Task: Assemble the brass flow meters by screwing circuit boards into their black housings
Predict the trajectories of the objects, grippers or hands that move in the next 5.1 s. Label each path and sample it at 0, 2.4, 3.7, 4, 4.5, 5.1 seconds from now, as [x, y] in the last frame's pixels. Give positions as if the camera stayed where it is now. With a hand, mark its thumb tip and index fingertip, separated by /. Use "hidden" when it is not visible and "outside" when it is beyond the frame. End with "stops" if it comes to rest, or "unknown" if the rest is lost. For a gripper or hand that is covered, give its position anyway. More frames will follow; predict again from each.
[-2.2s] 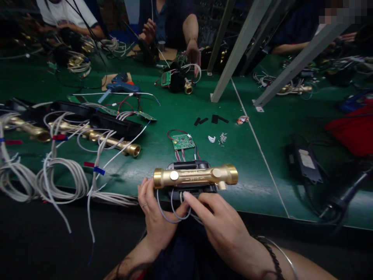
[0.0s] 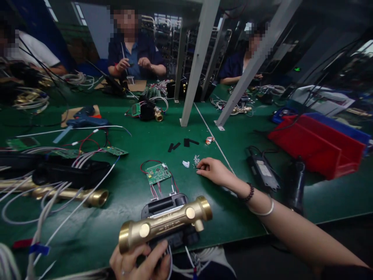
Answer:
black electric screwdriver: [296, 187] hidden hidden hidden [256, 209] [255, 206]
left hand: [158, 246]/[159, 244] [164, 249]/[163, 243] [164, 254]/[166, 246] outside/[148, 276] [183, 169]/[188, 169] [195, 164]/[195, 164]

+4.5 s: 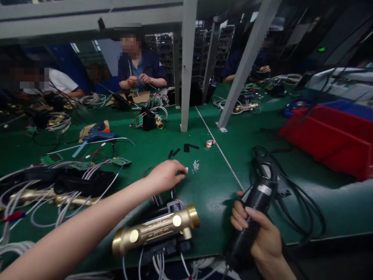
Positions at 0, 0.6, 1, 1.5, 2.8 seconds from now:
black electric screwdriver: [252, 218] [250, 216] [254, 218] [252, 221] outside
left hand: [181, 176]/[185, 176] [195, 169]/[195, 169] [180, 215]/[187, 220] [157, 258]/[159, 256] [151, 266]/[154, 257]
right hand: [245, 209]/[240, 197] [245, 209]/[237, 196] [245, 211]/[239, 198] [243, 214]/[238, 201] outside/[121, 251]

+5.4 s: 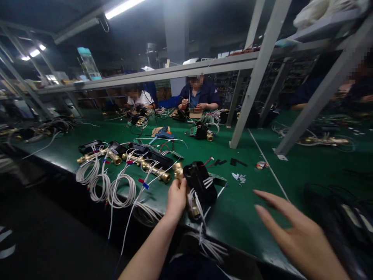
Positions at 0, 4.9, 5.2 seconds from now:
brass flow meter with black housing and circuit board: [195, 191] [156, 164] [156, 164]

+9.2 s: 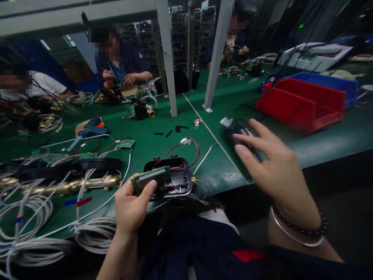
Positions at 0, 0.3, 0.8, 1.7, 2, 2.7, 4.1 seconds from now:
left hand: [154, 180]/[151, 180] [157, 180]/[154, 182] [157, 182]/[155, 184] [165, 179]/[163, 181] [158, 179]/[155, 181] [153, 161]/[150, 158] [155, 167]/[152, 164]
right hand: [233, 153]/[225, 147] [193, 199]/[190, 197] [186, 194]/[182, 194] [176, 185]/[178, 190] [183, 193]/[182, 199] [180, 185]/[179, 195] [167, 180]/[176, 185]

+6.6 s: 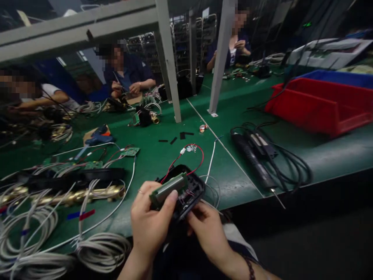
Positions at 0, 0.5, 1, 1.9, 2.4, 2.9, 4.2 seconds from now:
brass flow meter with black housing and circuit board: [180, 196] [182, 193] [186, 194] [184, 193] [185, 196] [191, 194] [182, 197]
left hand: [170, 189]/[169, 193] [175, 194]/[175, 196] [181, 192]/[178, 199] [190, 199]/[190, 208] [175, 196]/[172, 200] [146, 177]/[141, 173] [165, 198]/[161, 189]
right hand: [181, 208]/[182, 214] [184, 208]/[181, 218] [215, 205]/[207, 200] [199, 200]/[202, 208] [199, 208]/[197, 209] [215, 190]/[215, 196] [197, 230]/[181, 206]

